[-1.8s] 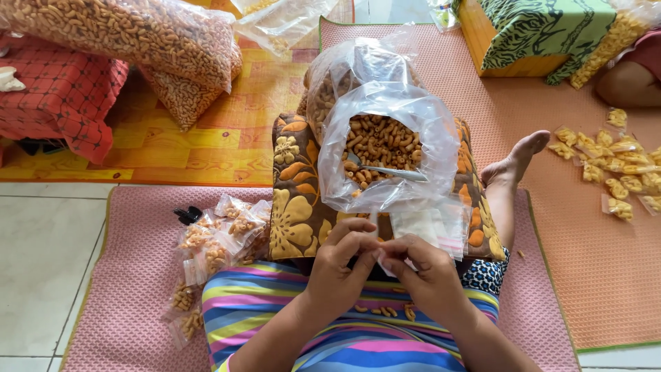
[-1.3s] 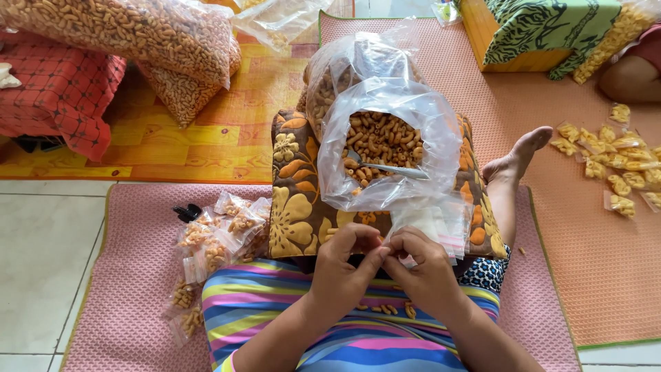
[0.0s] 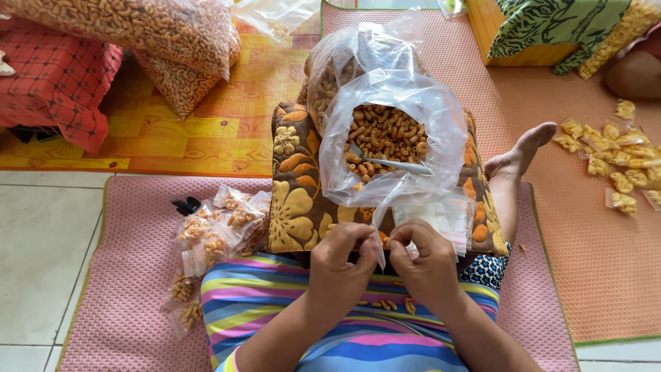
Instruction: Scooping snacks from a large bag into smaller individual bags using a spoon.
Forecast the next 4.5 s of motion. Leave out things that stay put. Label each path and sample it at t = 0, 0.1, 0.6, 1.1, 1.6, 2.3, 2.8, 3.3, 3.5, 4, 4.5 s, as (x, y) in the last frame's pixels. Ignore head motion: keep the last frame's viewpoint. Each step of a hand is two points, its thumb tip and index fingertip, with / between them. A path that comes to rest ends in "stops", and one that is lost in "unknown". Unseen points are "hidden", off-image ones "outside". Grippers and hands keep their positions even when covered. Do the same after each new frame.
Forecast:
metal spoon: (384, 161) (384, 161) (384, 161) (384, 161) (384, 161) (398, 140) (389, 160) (429, 160) (433, 167) (433, 151) (411, 133)
small clear zip bag: (376, 236) (377, 235) (382, 234) (397, 265) (395, 261) (359, 264) (360, 244) (369, 212) (367, 216) (382, 207) (394, 177)
left hand: (372, 245)/(373, 231) (366, 243)/(373, 222) (374, 243)/(376, 235) (379, 263)/(394, 254) (382, 263)/(381, 253) (342, 253)/(350, 245) (349, 226)/(358, 226) (367, 194)/(377, 188) (368, 196)/(373, 196) (390, 193)/(387, 187) (404, 168)/(399, 165)
right hand: (394, 247)/(393, 244) (390, 249)/(392, 245) (378, 263)/(386, 235) (397, 260)/(408, 263) (406, 266)/(426, 259) (422, 155)/(425, 152) (406, 170)/(405, 170) (467, 165)/(453, 153) (469, 163)/(456, 163) (465, 133)/(450, 140) (444, 117)/(457, 125)

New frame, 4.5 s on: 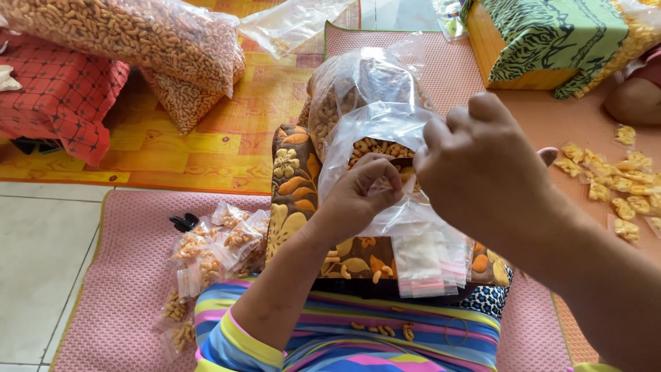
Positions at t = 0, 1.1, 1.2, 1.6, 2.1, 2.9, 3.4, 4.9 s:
metal spoon: (410, 163) (383, 189) (383, 189) (400, 187) (420, 218) (407, 164) (416, 196) (366, 214)
small clear zip bag: (393, 205) (341, 258) (339, 258) (351, 246) (363, 272) (394, 200) (388, 219) (375, 308)
left hand: (403, 195)/(398, 193) (351, 251)/(350, 256) (350, 250)/(350, 254) (363, 243)/(360, 242) (369, 267)/(363, 260) (403, 199)/(401, 197) (394, 210)/(398, 209) (364, 270)/(348, 244)
right hand: (443, 147)/(457, 156) (399, 202)/(397, 195) (402, 198)/(395, 195) (420, 200)/(414, 196) (463, 205)/(445, 212) (443, 153)/(452, 166) (461, 206)/(458, 207) (408, 268)/(411, 272)

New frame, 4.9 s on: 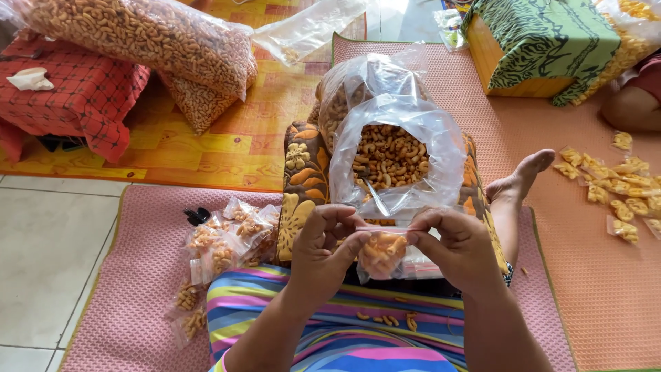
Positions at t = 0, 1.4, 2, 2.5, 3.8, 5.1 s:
small clear zip bag: (381, 252) (281, 257) (253, 221) (259, 225) stops
small clear zip bag: hidden (433, 234) (473, 228) (412, 251) (373, 250) (338, 245)
left hand: (370, 237)/(356, 213) (253, 250)/(263, 244) (261, 223)/(258, 212) (396, 255)/(394, 254) (377, 269)/(384, 250) (354, 254)/(343, 234)
right hand: (410, 235)/(413, 238) (420, 246)/(424, 245) (483, 215)/(475, 217) (428, 241)/(401, 235) (387, 257)/(393, 256) (402, 174)/(404, 174)

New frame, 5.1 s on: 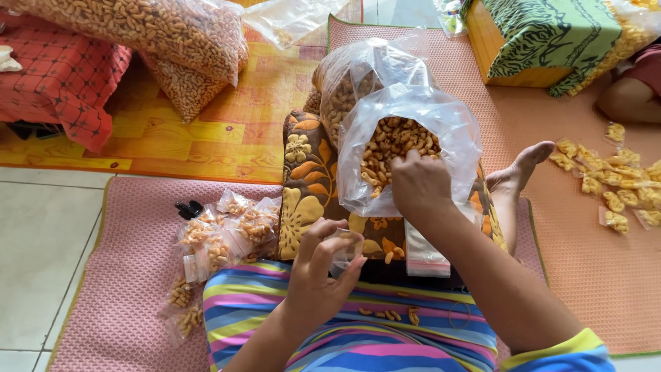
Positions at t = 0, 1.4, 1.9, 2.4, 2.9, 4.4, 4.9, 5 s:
metal spoon: hidden (431, 169) (423, 163) (404, 174) (434, 187) (405, 183) stops
small clear zip bag: (346, 250) (424, 180) (382, 221) (368, 227) (383, 213) (400, 254) (401, 266) (400, 266)
left hand: (363, 259)/(352, 239) (422, 191)/(408, 139) (395, 236)/(357, 189) (385, 238)/(347, 189) (393, 224)/(361, 174) (388, 244)/(349, 194) (377, 255)/(343, 200) (377, 256)/(343, 202)
right hand: (406, 171)/(408, 171) (458, 172)/(460, 165) (454, 183)/(461, 170) (424, 178)/(425, 182) (464, 187)/(455, 183) (410, 243)/(410, 236) (424, 253)/(427, 225) (423, 254)/(431, 226)

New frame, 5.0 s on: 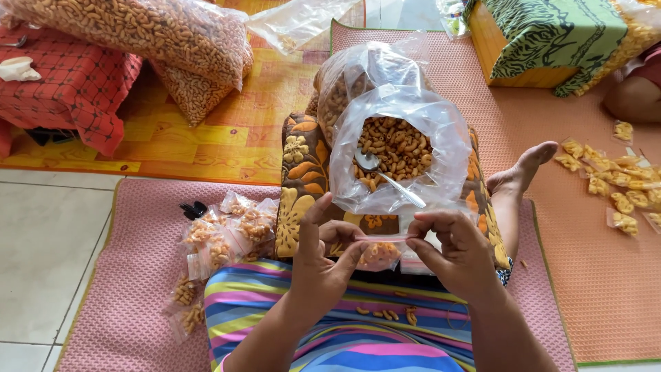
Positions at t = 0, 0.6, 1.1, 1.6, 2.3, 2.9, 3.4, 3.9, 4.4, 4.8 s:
metal spoon: (388, 179) (388, 179) (388, 179) (388, 179) (388, 179) (388, 179) (388, 179) (388, 179) (388, 179) (392, 162)
small clear zip bag: (379, 254) (380, 266) (358, 285) (229, 225) (235, 234) stops
small clear zip bag: hidden hidden hidden (437, 232) (476, 224) (400, 253) (372, 229) (371, 234) (337, 227) (320, 223)
left hand: (365, 249)/(331, 196) (372, 258)/(346, 208) (353, 277)/(348, 237) (236, 226)/(235, 215) (342, 223)/(350, 213) (391, 246)/(389, 243) (386, 251)/(375, 237) (381, 261)/(375, 235) (342, 255)/(327, 250) (331, 257)/(322, 251)
right hand: (412, 248)/(419, 220) (399, 258)/(411, 225) (369, 278)/(370, 245) (424, 235)/(424, 235) (490, 203)/(478, 208) (417, 255)/(408, 242) (385, 256)/(391, 255) (378, 247)/(380, 245) (370, 234)/(372, 224) (415, 179)/(415, 177)

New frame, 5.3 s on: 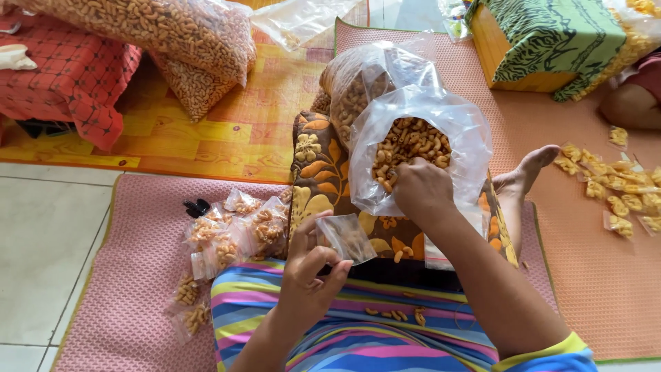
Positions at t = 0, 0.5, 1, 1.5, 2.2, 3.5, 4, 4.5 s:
metal spoon: (406, 167) (409, 170) (458, 184) (449, 167) (443, 137) (435, 192) (443, 166) (456, 162)
small clear zip bag: (346, 239) (368, 217) (401, 204) (417, 191) (416, 169) (404, 176) (416, 160) (401, 182)
left hand: (353, 267)/(339, 269) (393, 229)/(370, 214) (409, 210)/(401, 164) (407, 202)/(424, 152) (427, 177)/(406, 127) (419, 181)/(374, 158) (439, 171)/(391, 124) (421, 196)/(378, 146)
right hand: (403, 181)/(407, 180) (426, 179)/(421, 176) (488, 186)/(479, 182) (479, 158)/(463, 165) (488, 145)/(484, 152) (431, 181)/(429, 184) (438, 167)/(434, 160) (452, 189)/(461, 158)

